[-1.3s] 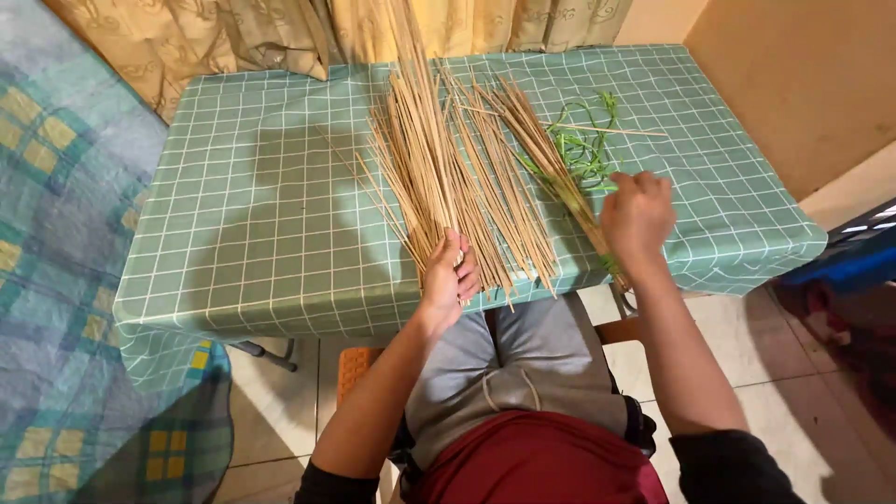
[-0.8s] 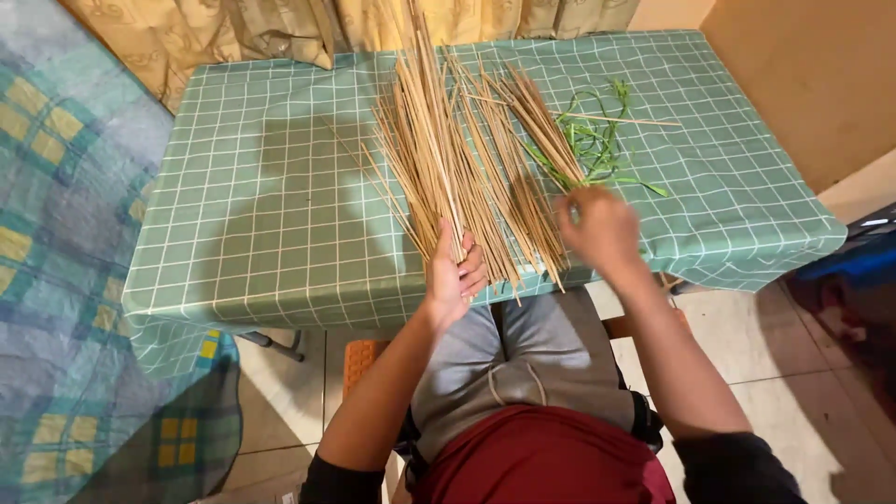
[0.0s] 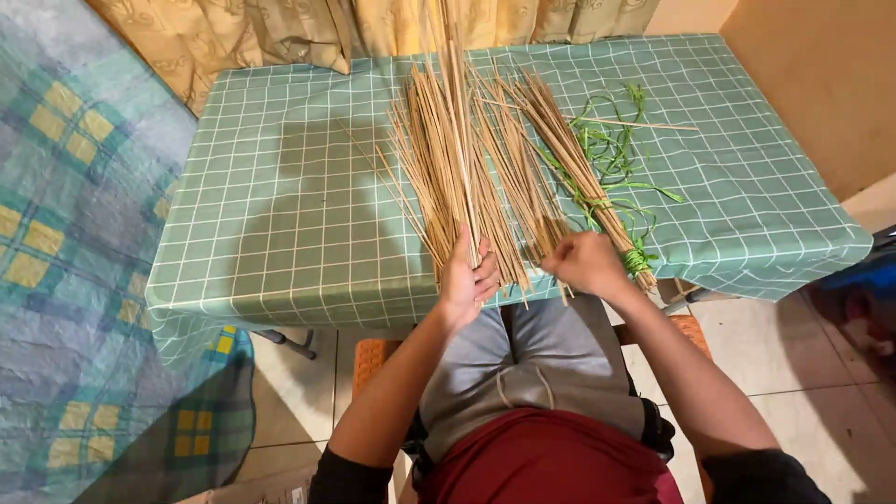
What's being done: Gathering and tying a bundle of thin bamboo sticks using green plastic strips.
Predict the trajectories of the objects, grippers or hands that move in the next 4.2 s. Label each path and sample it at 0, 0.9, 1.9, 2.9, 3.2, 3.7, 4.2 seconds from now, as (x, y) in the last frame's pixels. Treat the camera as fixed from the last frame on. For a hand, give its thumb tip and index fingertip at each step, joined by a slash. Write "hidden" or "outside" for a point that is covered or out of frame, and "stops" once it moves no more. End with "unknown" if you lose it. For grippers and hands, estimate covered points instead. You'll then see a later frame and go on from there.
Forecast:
untied bundle of thin bamboo sticks: (461, 147) (506, 152) (464, 166) (482, 159) (491, 152) (552, 128) (520, 191)
left hand: (457, 225)/(483, 254) (513, 247)/(510, 266) (449, 233)/(490, 257) (477, 232)/(508, 261) (485, 231)/(511, 261) (516, 265)/(529, 294) (521, 257)/(535, 262)
right hand: (544, 269)/(551, 270) (506, 301)/(511, 306) (492, 342)/(512, 332) (499, 326)/(522, 324) (501, 317)/(526, 316) (546, 161)/(521, 176) (514, 185)/(505, 227)

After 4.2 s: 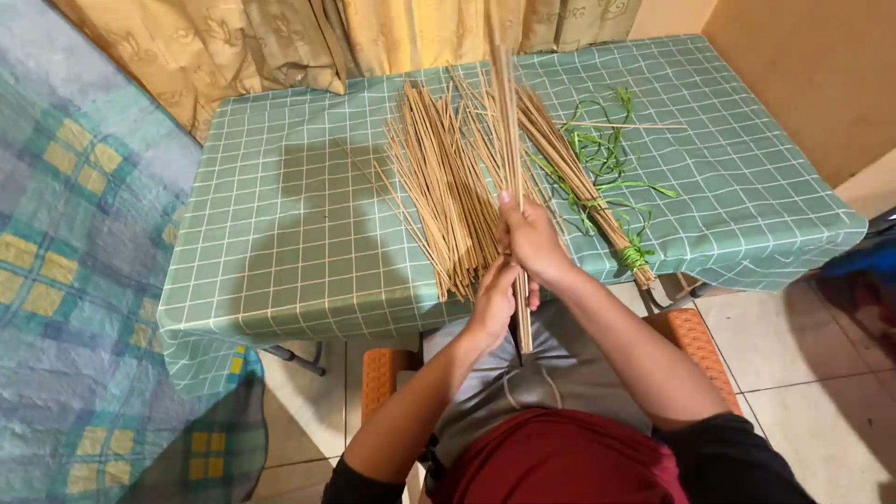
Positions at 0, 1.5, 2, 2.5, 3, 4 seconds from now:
untied bundle of thin bamboo sticks: (514, 196) (445, 182) (451, 186) (454, 203) (487, 185) (427, 201)
thin bamboo stick: hidden (534, 184) (526, 213) (489, 244) (494, 220) hidden
left hand: (519, 259)/(533, 264) (452, 232)/(472, 246) (458, 236)/(477, 247) (477, 234)/(491, 252) (497, 237)/(511, 258) (438, 238)/(476, 256)
right hand: (507, 190)/(501, 232) (586, 251)/(582, 253) (558, 270)/(553, 276) (517, 314)/(513, 319) (508, 318)/(506, 321) (501, 347)/(513, 326)

